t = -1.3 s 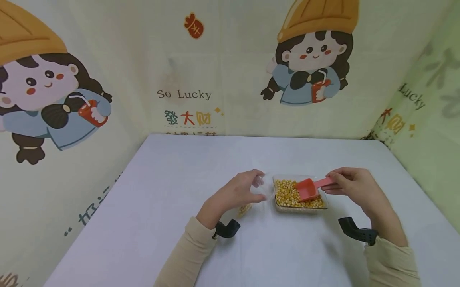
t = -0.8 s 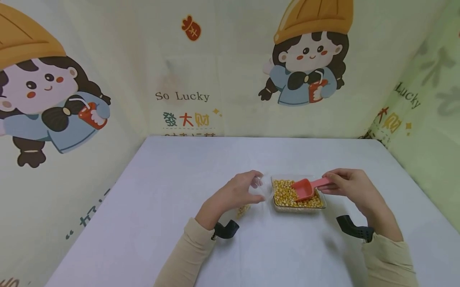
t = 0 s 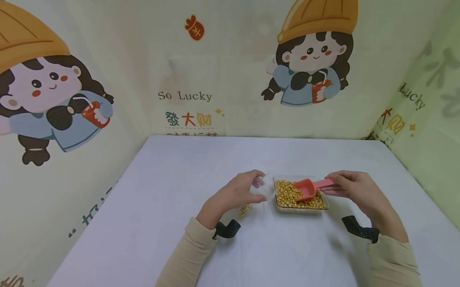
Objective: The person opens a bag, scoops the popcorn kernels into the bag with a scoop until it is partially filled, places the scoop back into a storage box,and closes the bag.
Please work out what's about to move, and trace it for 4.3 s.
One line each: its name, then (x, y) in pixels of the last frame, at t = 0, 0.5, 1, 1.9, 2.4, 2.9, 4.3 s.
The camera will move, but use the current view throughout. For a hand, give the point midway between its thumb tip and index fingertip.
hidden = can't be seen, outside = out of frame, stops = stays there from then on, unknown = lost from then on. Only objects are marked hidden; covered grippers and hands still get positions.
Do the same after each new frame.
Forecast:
pink plastic scoop: (310, 188) (310, 188) (310, 188) (311, 187) (313, 185) (312, 184) (297, 178)
right hand: (330, 176) (330, 178) (331, 177) (335, 177) (338, 177) (338, 176) (324, 168)

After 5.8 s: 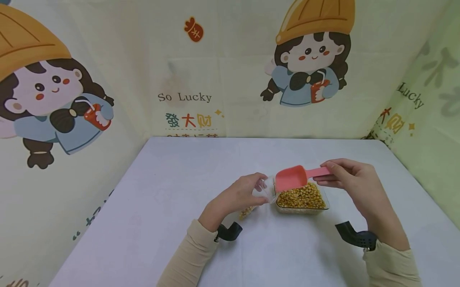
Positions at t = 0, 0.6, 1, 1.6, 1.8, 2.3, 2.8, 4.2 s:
pink plastic scoop: (298, 177) (315, 173) (318, 178) (322, 182) (323, 183) (319, 185) (316, 187) (312, 189)
right hand: (326, 166) (344, 165) (346, 169) (346, 170) (344, 171) (337, 174) (333, 176) (331, 177)

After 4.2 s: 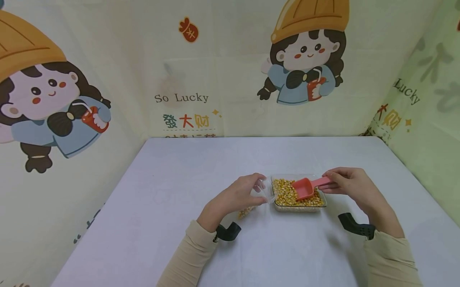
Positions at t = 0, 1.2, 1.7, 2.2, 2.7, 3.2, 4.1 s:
pink plastic scoop: (309, 187) (304, 187) (307, 186) (306, 186) (307, 186) (307, 184) (306, 178)

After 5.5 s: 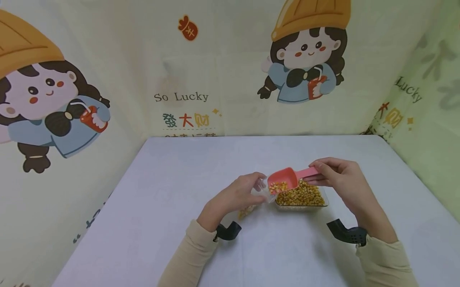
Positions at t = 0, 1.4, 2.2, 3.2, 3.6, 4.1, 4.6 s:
pink plastic scoop: (289, 179) (299, 175) (314, 176) (323, 181) (326, 184) (324, 187) (318, 188)
right hand: (313, 166) (327, 162) (342, 164) (347, 167) (346, 170) (341, 173) (335, 175)

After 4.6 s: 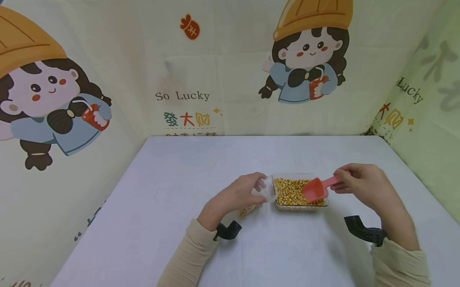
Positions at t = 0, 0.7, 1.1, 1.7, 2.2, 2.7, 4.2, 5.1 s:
pink plastic scoop: (319, 188) (315, 189) (314, 189) (312, 188) (310, 186) stops
right hand: (336, 175) (330, 175) (330, 173) (330, 171) (329, 171) (328, 171) (321, 174) (329, 174)

